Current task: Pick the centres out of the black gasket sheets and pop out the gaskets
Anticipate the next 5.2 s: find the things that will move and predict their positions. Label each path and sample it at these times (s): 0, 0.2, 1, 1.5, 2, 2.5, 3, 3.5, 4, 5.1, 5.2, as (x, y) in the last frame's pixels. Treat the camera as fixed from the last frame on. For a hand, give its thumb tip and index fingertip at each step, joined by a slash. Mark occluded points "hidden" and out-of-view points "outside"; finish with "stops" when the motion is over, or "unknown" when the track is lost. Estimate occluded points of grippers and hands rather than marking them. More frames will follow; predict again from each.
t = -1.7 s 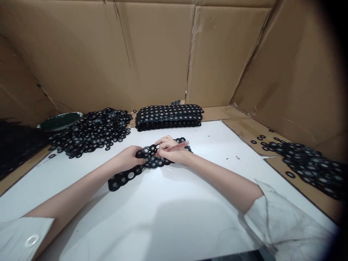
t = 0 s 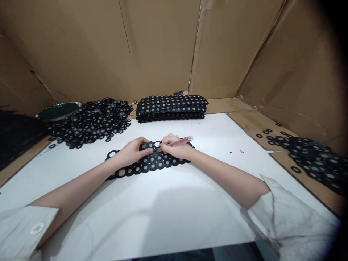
black gasket sheet: (149, 159) (149, 160) (149, 158) (149, 155) (146, 154) (144, 152) (143, 152) (136, 156) (139, 164) (153, 163) (153, 163)
reddish-handled pick knife: (176, 144) (175, 147) (178, 142) (168, 154) (177, 156) (169, 152) (167, 154) (174, 142) (171, 137) (187, 151) (183, 153)
left hand: (154, 148)/(150, 147) (154, 153)/(149, 155) (152, 155)/(150, 149) (152, 157)/(149, 148) (146, 151)/(142, 154) (148, 158)/(140, 158) (149, 158)/(140, 159) (141, 165)/(136, 163) (133, 177)/(140, 171) (162, 154)/(160, 155) (163, 155)/(160, 156)
right hand: (163, 145)/(166, 153) (160, 147)/(164, 155) (163, 147)/(166, 156) (156, 151)/(162, 157) (159, 149)/(161, 155) (154, 152)/(159, 159) (153, 152)/(158, 157) (156, 141)/(158, 150) (157, 145)/(163, 153) (169, 150)/(174, 161) (168, 151)/(173, 161)

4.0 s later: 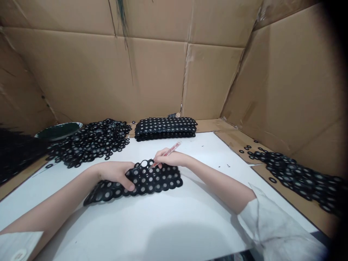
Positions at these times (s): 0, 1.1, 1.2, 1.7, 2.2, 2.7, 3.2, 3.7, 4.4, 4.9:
black gasket sheet: (139, 180) (151, 178) (151, 179) (153, 178) (154, 178) (154, 173) (150, 171) (151, 173) (144, 182) (147, 179)
reddish-handled pick knife: (167, 154) (181, 166) (178, 169) (182, 166) (180, 169) (179, 170) (181, 170) (175, 174) (179, 159) (179, 163)
left hand: (134, 191)/(139, 187) (160, 170)/(157, 171) (160, 170)/(158, 172) (158, 167)/(155, 169) (160, 173)/(157, 164) (157, 177)/(154, 174) (158, 177)/(161, 173) (159, 177)/(154, 167) (149, 180)/(152, 173) (159, 163)/(156, 166)
right hand: (155, 161)/(160, 168) (166, 166)/(170, 176) (165, 167)/(170, 176) (167, 167)/(171, 177) (167, 169)/(171, 176) (165, 169)/(171, 176) (166, 169)/(168, 178) (162, 171)/(168, 178) (166, 160)/(169, 166) (166, 159)/(166, 164)

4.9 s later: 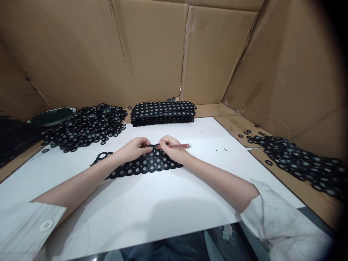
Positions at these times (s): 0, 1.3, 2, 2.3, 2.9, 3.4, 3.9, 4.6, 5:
black gasket sheet: (142, 162) (143, 164) (144, 164) (143, 165) (137, 160) (136, 160) (136, 163) (134, 173) (133, 171)
reddish-handled pick knife: (175, 146) (178, 148) (173, 154) (175, 152) (186, 138) (176, 146) (175, 157) (179, 148) (180, 147)
left hand: (154, 147)/(151, 150) (154, 153)/(149, 155) (155, 162)/(152, 154) (155, 162)/(151, 158) (147, 155)/(149, 150) (146, 152)/(146, 149) (150, 160)/(152, 156) (150, 163)/(152, 153) (147, 159)/(149, 155)
right hand: (162, 143)/(162, 148) (162, 148)/(167, 154) (159, 154)/(165, 161) (160, 152)/(166, 160) (171, 135)/(168, 138) (159, 145)/(162, 153) (156, 154)/(164, 161) (160, 149)/(165, 156) (162, 147)/(170, 154)

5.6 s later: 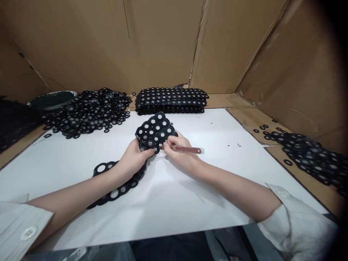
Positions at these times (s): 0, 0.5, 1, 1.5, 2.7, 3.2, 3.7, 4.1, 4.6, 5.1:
black gasket sheet: (139, 165) (140, 166) (138, 168) (137, 172) (133, 177) (134, 173) (133, 180) (133, 179) (134, 178) (134, 183)
reddish-handled pick knife: (183, 149) (185, 143) (190, 141) (180, 148) (187, 144) (186, 143) (181, 160) (189, 143) (188, 145) (184, 157)
left hand: (157, 148)/(155, 139) (157, 150)/(157, 142) (160, 148)/(156, 140) (160, 152)/(162, 143) (159, 156)/(161, 146) (155, 151)/(156, 146) (156, 156)/(158, 150) (158, 155)/(158, 148) (158, 150)/(159, 144) (159, 153)/(161, 147)
right hand: (166, 144)/(173, 151) (167, 141)/(174, 150) (168, 140)/(174, 147) (166, 144)/(173, 152) (166, 145)/(173, 151) (166, 144)/(174, 149) (163, 151)/(165, 159) (168, 143)/(170, 151) (165, 141)/(168, 150) (166, 148)/(164, 154)

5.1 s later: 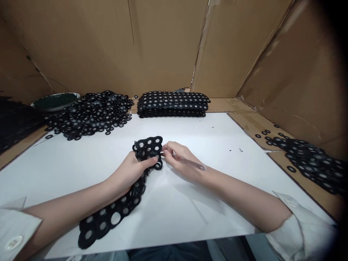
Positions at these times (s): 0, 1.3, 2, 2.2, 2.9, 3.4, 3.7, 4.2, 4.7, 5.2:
reddish-handled pick knife: (185, 161) (189, 156) (192, 142) (190, 148) (187, 150) (188, 149) (185, 157) (191, 143) (188, 151) (189, 155)
left hand: (160, 157)/(162, 150) (160, 155)/(161, 152) (159, 157)/(160, 149) (159, 155)/(161, 150) (160, 159)/(162, 151) (158, 154)/(159, 148) (160, 157)/(162, 152) (158, 157)/(159, 155) (161, 160)/(163, 156) (162, 162)/(164, 161)
right hand: (167, 152)/(165, 158) (168, 151)/(177, 157) (172, 141)/(182, 148) (168, 149)/(178, 155) (169, 145)/(178, 152) (167, 147)/(175, 155) (166, 150)/(174, 157) (169, 141)/(179, 151) (167, 151)/(175, 158) (167, 151)/(176, 157)

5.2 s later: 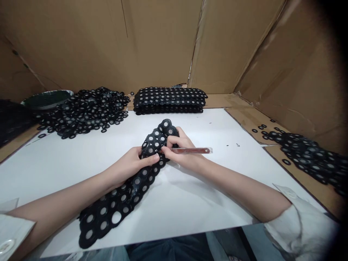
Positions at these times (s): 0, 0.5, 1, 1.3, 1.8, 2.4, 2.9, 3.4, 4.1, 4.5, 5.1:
black gasket sheet: (136, 180) (138, 178) (140, 179) (138, 179) (139, 179) (141, 182) (140, 180) (140, 180) (140, 183) stops
reddish-handled pick knife: (187, 150) (190, 141) (187, 146) (191, 143) (190, 149) (187, 153) (190, 140) (189, 143) stops
left hand: (160, 158)/(162, 157) (156, 152)/(159, 147) (155, 149)/(157, 154) (153, 145)/(153, 148) (154, 152)/(159, 145) (158, 152)/(161, 150) (156, 154)/(160, 148) (157, 153)/(160, 150) (156, 151)/(160, 153) (156, 152)/(154, 156) (157, 153)/(153, 154)
right hand: (165, 148)/(173, 153) (169, 137)/(176, 149) (165, 143)/(173, 151) (169, 138)/(175, 147) (167, 143)/(171, 147) (167, 145)/(164, 125) (169, 138)/(174, 120) (168, 140)/(171, 126) (166, 143)/(168, 129) stops

